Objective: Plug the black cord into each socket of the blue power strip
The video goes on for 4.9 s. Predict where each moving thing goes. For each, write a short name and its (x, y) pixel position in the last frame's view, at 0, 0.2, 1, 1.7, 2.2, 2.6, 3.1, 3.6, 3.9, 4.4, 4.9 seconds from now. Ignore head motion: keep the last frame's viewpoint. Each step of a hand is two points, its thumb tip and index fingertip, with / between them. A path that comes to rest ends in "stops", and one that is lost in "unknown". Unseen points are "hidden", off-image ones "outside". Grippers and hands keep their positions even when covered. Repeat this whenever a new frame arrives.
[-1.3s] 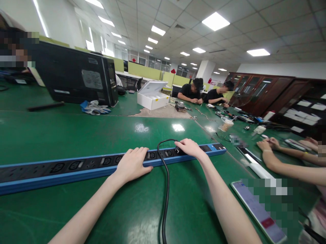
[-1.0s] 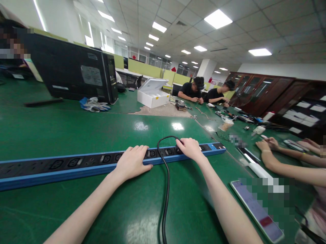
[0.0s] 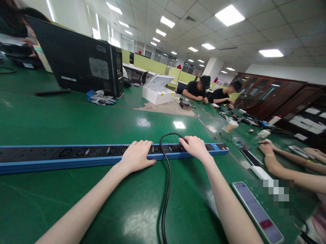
black power cord: (170, 170) (170, 170) (169, 171) (169, 171) (170, 172) (170, 172) (169, 171) (170, 171) (169, 169) (168, 169) (176, 172)
right hand: (180, 139)/(185, 145) (180, 139)/(186, 145) (180, 140)/(186, 147) (178, 140)/(185, 146) (177, 140)/(183, 146) (177, 141)/(183, 146) (178, 140)/(183, 144) (177, 140)/(183, 145) (180, 137)/(185, 143) (195, 141)/(198, 143) (202, 135)/(205, 143)

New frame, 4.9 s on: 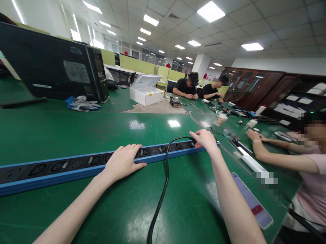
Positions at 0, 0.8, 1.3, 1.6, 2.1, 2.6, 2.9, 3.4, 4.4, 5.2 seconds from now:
black power cord: (168, 173) (208, 186) (205, 186) (203, 186) (200, 186) (200, 187) (199, 189) (198, 190) (199, 187) (221, 186)
right hand: (190, 132)/(194, 140) (194, 146)/(194, 143) (190, 143)/(192, 142) (187, 142)/(191, 142) (186, 144)/(189, 143) (186, 145)/(187, 144) (187, 146)/(187, 144) (186, 145)/(187, 144) (185, 145)/(187, 144) (211, 137)/(214, 137)

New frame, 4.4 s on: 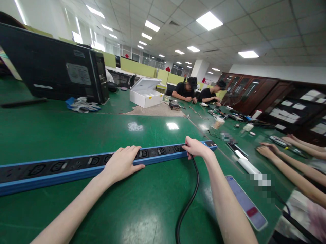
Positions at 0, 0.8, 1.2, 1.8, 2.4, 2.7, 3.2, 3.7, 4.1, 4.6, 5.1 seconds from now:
black power cord: (196, 188) (218, 188) (217, 188) (217, 189) (216, 188) (216, 186) (216, 187) (217, 188) (217, 189) (221, 188) (224, 191)
right hand: (183, 147)/(185, 146) (209, 140)/(211, 140) (204, 143)/(206, 142) (203, 143)/(206, 142) (201, 145)/(204, 144) (201, 145)/(204, 144) (201, 144)/(204, 143) (201, 144)/(204, 144) (201, 143)/(204, 144) (212, 139)/(215, 141) (211, 143)/(211, 142)

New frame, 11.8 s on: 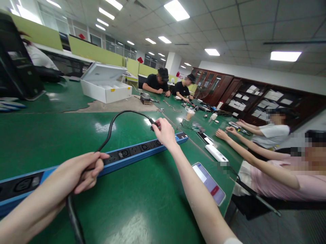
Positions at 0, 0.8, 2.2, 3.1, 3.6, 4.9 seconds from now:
black power cord: (104, 144) (139, 168) (169, 174) (158, 177) (156, 178) (185, 173)
left hand: (102, 157)/(105, 164) (112, 170)/(114, 161) (108, 175)/(113, 153) (110, 176)/(113, 153) (109, 175)/(113, 153) (208, 209)/(206, 192)
right hand: (154, 125)/(156, 125) (182, 123)/(183, 123) (177, 133)/(180, 135) (177, 135)/(176, 134) (172, 131)/(177, 133) (173, 139)/(173, 134)

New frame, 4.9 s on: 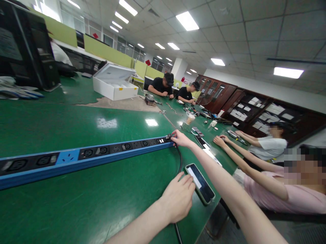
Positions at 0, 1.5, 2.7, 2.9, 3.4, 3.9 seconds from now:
black power cord: (180, 171) (185, 178) stops
left hand: (196, 200)/(196, 187) (127, 154)/(118, 137) (126, 154)/(118, 142) stops

